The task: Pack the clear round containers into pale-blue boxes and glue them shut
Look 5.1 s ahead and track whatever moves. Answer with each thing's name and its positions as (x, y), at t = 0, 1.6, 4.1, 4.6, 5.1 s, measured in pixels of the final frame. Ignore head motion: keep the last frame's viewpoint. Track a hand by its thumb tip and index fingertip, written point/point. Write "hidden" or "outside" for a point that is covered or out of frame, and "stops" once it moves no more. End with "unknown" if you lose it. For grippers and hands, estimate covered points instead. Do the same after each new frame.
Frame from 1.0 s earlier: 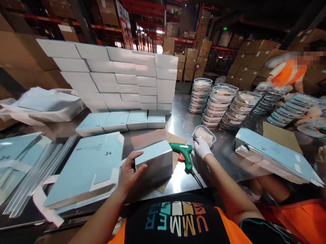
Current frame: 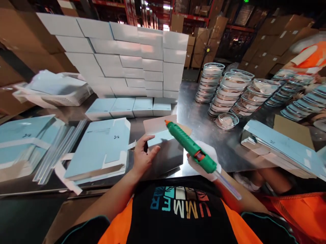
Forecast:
pale-blue box: (164, 146) (166, 147) (181, 109) (175, 108) (170, 110)
green glue gun: (193, 148) (200, 153) stops
left hand: (158, 145)/(153, 137) (158, 151)/(154, 140) (154, 169)/(154, 150) (159, 170)/(164, 149) (160, 169)/(164, 150)
right hand: (188, 154)/(187, 150) (179, 134)/(177, 130) (189, 108)/(191, 109) (181, 109)/(183, 111) (181, 108)/(182, 109)

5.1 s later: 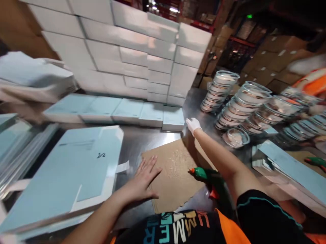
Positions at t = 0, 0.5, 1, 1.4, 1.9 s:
stack of clear round containers: (219, 92) (216, 95) (216, 94) (215, 96) (223, 120)
left hand: (156, 198)/(162, 170) (156, 182)/(158, 169) (155, 183)/(160, 168) (154, 182)/(157, 168) (155, 180)/(157, 168)
right hand: (185, 118)/(186, 119) (215, 91)/(220, 84) (214, 81)/(219, 78) (221, 85)/(218, 86) (244, 115)/(235, 107)

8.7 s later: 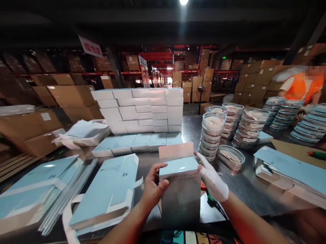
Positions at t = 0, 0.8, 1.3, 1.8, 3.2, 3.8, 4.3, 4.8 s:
green glue gun: (210, 198) (210, 198) (210, 198) (210, 198) (210, 198) (191, 172) (204, 167) (189, 189)
clear round container: (231, 158) (231, 158) (231, 158) (231, 162) (165, 181) hidden hidden hidden
pale-blue box: (179, 186) (177, 176) (182, 181) (162, 158) (162, 182) (156, 185) (160, 186) (174, 183)
left hand: (167, 180)/(165, 167) (175, 182)/(177, 173) (174, 195)/(180, 170) (151, 171)/(141, 150) (159, 198)/(148, 180) (151, 196)/(145, 183) (155, 185)/(151, 175) (168, 186)/(163, 177)
right hand: (197, 163)/(192, 153) (194, 182)/(186, 175) (178, 193)/(182, 157) (239, 171)/(236, 169) (178, 194)/(179, 168) (189, 172)/(190, 165) (207, 183)/(207, 173) (184, 200)/(186, 197)

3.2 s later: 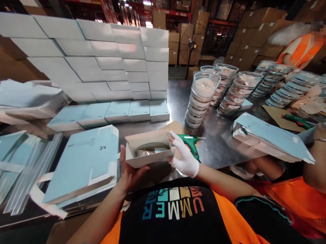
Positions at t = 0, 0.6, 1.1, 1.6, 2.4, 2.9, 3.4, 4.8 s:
green glue gun: (190, 142) (178, 139) (191, 133) (177, 154) (191, 145) (193, 135) (193, 139) (193, 139)
pale-blue box: (149, 150) (142, 154) (147, 155) (161, 151) (159, 152) (157, 154) (159, 150) (162, 153)
left hand: (147, 164)/(134, 149) (137, 164)/(129, 152) (140, 154)/(135, 145) (155, 154)/(149, 146) (154, 154)/(148, 147) (145, 151)/(141, 143) (150, 152)/(147, 142) (157, 168)/(147, 143)
right hand: (166, 160)/(167, 136) (177, 139)/(178, 133) (193, 147)/(194, 138) (172, 164)/(174, 161) (187, 152)/(191, 155) (189, 136)/(187, 144) (174, 135)/(172, 130) (170, 147)/(170, 133)

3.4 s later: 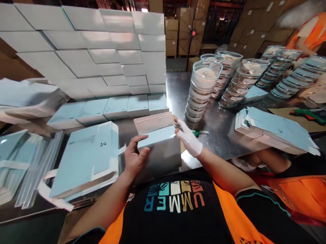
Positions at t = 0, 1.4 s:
left hand: (149, 147)/(147, 138) (158, 162)/(148, 139)
right hand: (173, 130)/(172, 124) (170, 142)/(170, 128)

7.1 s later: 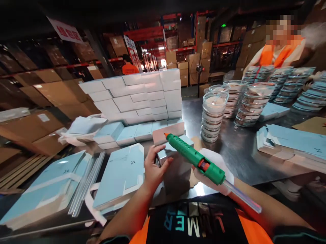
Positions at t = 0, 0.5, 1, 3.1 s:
green glue gun: (196, 160) (205, 143) (204, 157) (204, 158)
pale-blue box: (174, 163) (176, 162) hidden (166, 139)
right hand: (194, 165)/(195, 166) (199, 151)/(202, 155) (206, 147)/(209, 152) (220, 101)/(217, 102)

